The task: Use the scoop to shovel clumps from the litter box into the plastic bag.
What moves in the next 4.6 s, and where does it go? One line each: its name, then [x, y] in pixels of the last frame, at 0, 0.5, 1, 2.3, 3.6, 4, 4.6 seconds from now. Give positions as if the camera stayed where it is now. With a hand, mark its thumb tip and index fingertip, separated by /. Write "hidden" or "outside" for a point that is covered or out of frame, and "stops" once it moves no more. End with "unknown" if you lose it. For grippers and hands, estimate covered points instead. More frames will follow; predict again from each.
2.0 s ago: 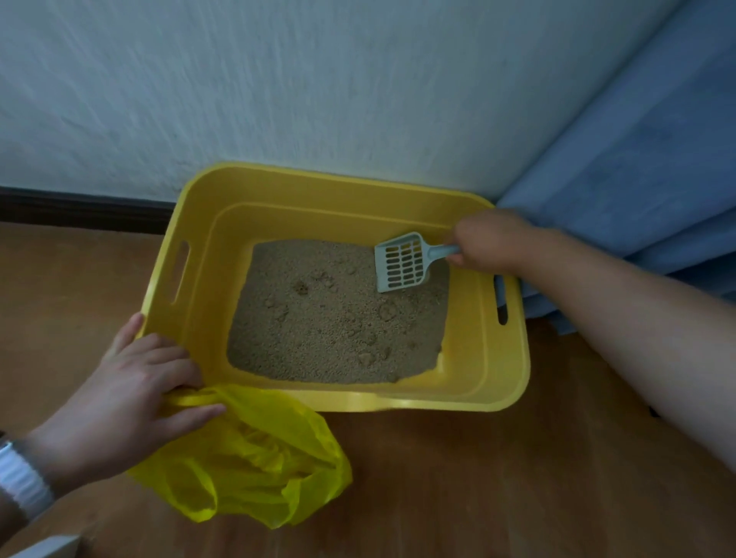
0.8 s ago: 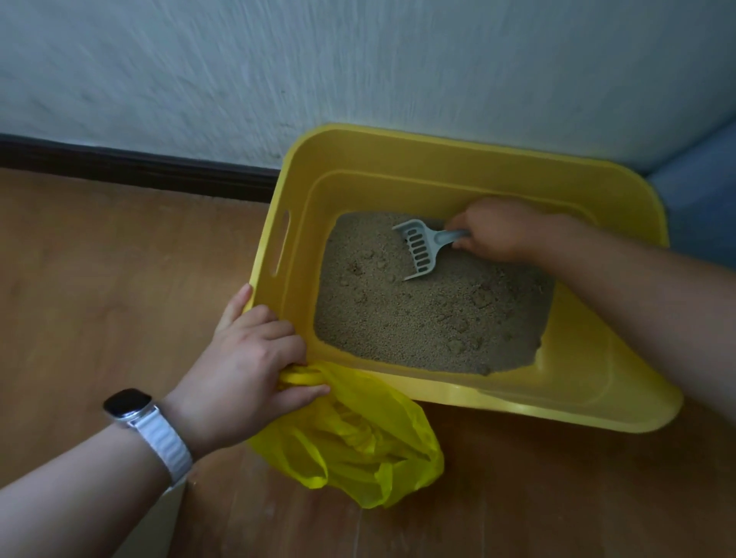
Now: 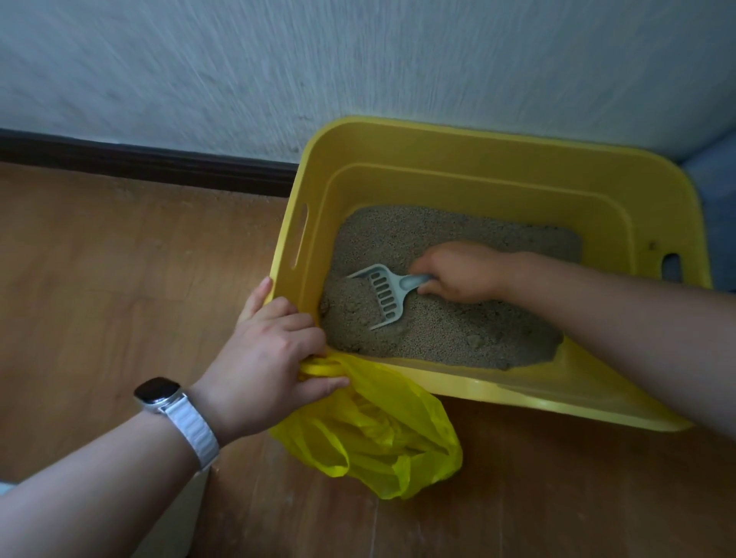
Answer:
light blue slotted litter scoop: [390, 291] [377, 298] [371, 281] [428, 367] [416, 456] [453, 375] [542, 250]
yellow plastic bag: [374, 426] [372, 430] [373, 431] [362, 445] [358, 449] [361, 440] [369, 441]
left hand: [350, 373]/[315, 363] [349, 376]/[316, 364] [348, 376]/[315, 364] [340, 389]/[318, 352] [333, 373]/[321, 348] [334, 374]/[321, 349] [337, 393]/[322, 360]
right hand: [418, 292]/[424, 288] [408, 313]/[419, 310] [412, 299]/[422, 297] [498, 381]/[491, 373] [475, 431]/[505, 439] [527, 378]/[505, 361] [579, 229]/[584, 214]

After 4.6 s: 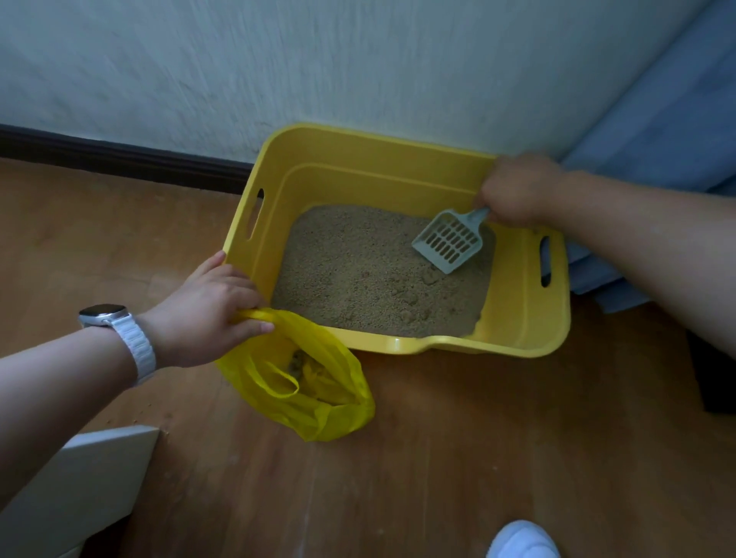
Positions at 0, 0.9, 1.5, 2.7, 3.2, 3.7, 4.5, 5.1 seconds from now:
light blue slotted litter scoop: [454, 236] [430, 283] [422, 294] [328, 291] [326, 287] [374, 255] [370, 267] [338, 378]
yellow plastic bag: [301, 375] [304, 372] [304, 371] [300, 373] [301, 374] [300, 377] [299, 378] [276, 380]
right hand: [478, 217]/[484, 208] [451, 269]/[450, 264] [443, 286]/[444, 284] [350, 297]/[360, 298] [358, 298]/[369, 300] [407, 277]/[413, 282] [411, 282]/[419, 287] [384, 363]/[382, 342]

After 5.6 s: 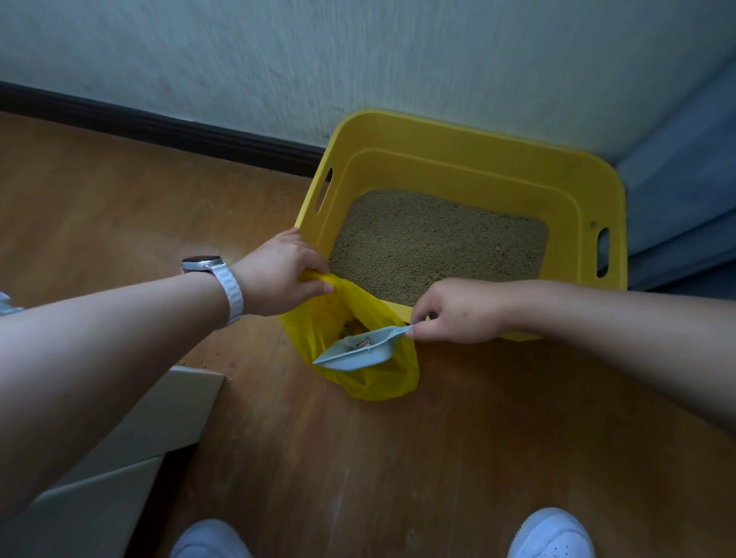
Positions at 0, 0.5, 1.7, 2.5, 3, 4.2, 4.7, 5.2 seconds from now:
light blue slotted litter scoop: [368, 346] [369, 343] [526, 219] [523, 240] [507, 289] [443, 290] [411, 281] [385, 275]
right hand: [403, 327]/[413, 332] [405, 327]/[422, 337] [556, 200]/[559, 196] [542, 218]/[547, 216] [526, 273]/[539, 273] [467, 295]/[484, 297] [433, 284]/[448, 287] [402, 283]/[416, 284]

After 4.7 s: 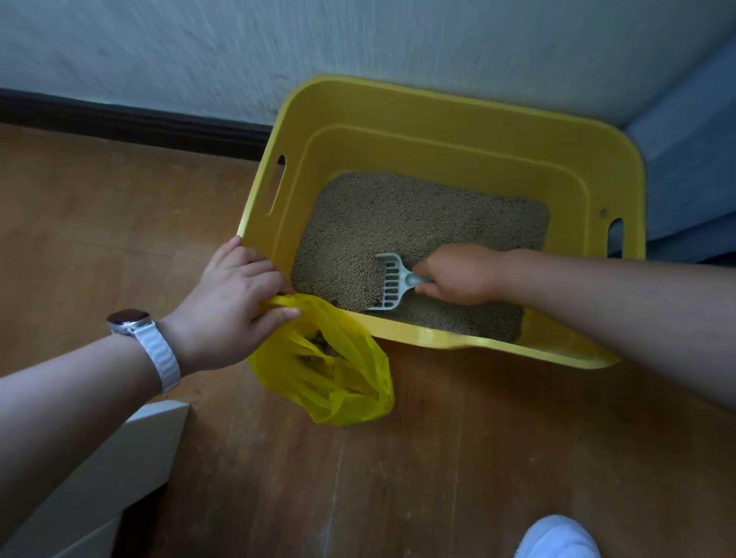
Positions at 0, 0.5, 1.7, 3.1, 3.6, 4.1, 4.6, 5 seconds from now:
light blue slotted litter scoop: [390, 282] [360, 278] [343, 274] [379, 223] [405, 236] [386, 315] [340, 381] [330, 375]
yellow plastic bag: [325, 361] [325, 360] [323, 359] [324, 364] [321, 368] [315, 374] [305, 360] [314, 356]
left hand: [301, 306]/[287, 295] [303, 301]/[290, 296] [303, 301]/[289, 295] [301, 306]/[286, 297] [302, 315]/[289, 296] [275, 307]/[289, 292] [261, 312]/[295, 285] [253, 309]/[294, 286]
right hand: [416, 284]/[433, 286] [380, 286]/[396, 285] [368, 290]/[383, 295] [410, 257]/[419, 262] [433, 269]/[443, 276] [433, 331]/[439, 317] [375, 376]/[401, 366] [363, 364]/[394, 378]

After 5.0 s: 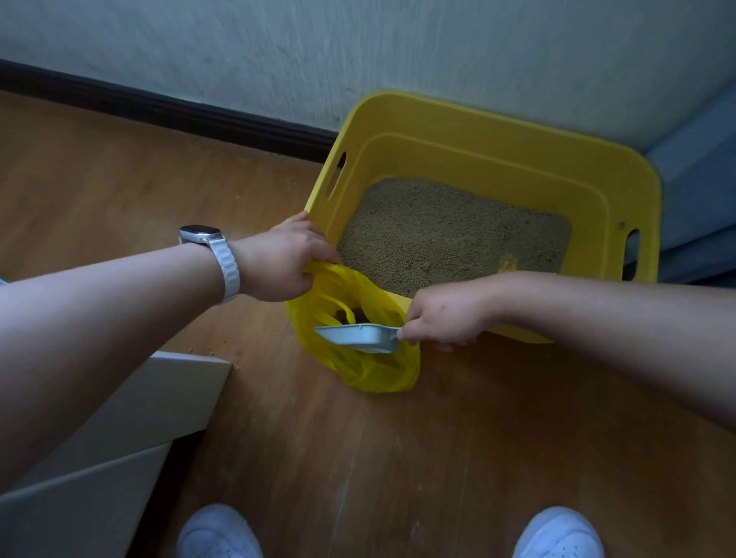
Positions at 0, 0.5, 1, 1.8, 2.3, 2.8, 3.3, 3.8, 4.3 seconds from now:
light blue slotted litter scoop: [368, 337] [381, 331] [433, 263] [486, 261] [425, 267] [388, 263] [401, 255] [447, 223] [454, 234]
left hand: [309, 274]/[344, 260] [332, 271]/[340, 260] [332, 270]/[340, 258] [342, 273]/[338, 268] stops
right hand: [398, 330]/[424, 346] [416, 323]/[431, 346] [474, 267]/[473, 268] [510, 258]/[517, 260] [447, 270]/[458, 274] [405, 270]/[414, 271] [431, 269]/[440, 270] [477, 245]/[482, 251] [483, 256]/[489, 263]

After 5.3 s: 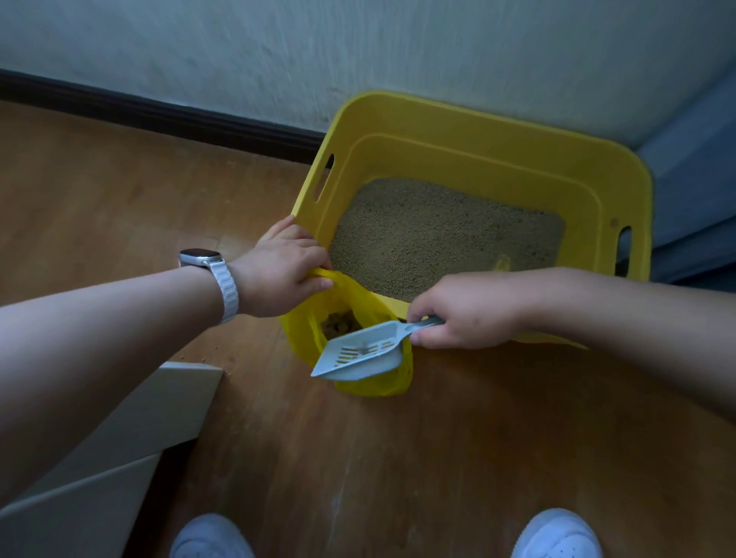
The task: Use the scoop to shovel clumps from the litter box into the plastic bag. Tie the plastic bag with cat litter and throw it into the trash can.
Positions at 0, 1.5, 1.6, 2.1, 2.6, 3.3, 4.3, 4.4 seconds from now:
light blue slotted litter scoop: [371, 347] [415, 273] [418, 275] [421, 280] [429, 281] stops
yellow plastic bag: [345, 330] [351, 336] [352, 335] [351, 334] [337, 325] [341, 327] [371, 304] [371, 304]
left hand: [333, 275]/[328, 266] [337, 281]/[329, 271] [334, 281]/[327, 271] [329, 284]/[338, 253] [306, 292]/[278, 253] [300, 297]/[289, 295] [380, 224]/[385, 239] [397, 223]/[404, 241]
right hand: [408, 336]/[418, 331] [423, 284]/[438, 282] [425, 292]/[440, 293] [420, 274]/[445, 271] [369, 390]/[364, 361] [370, 389]/[362, 385] [421, 197]/[414, 195] [418, 202]/[406, 203]

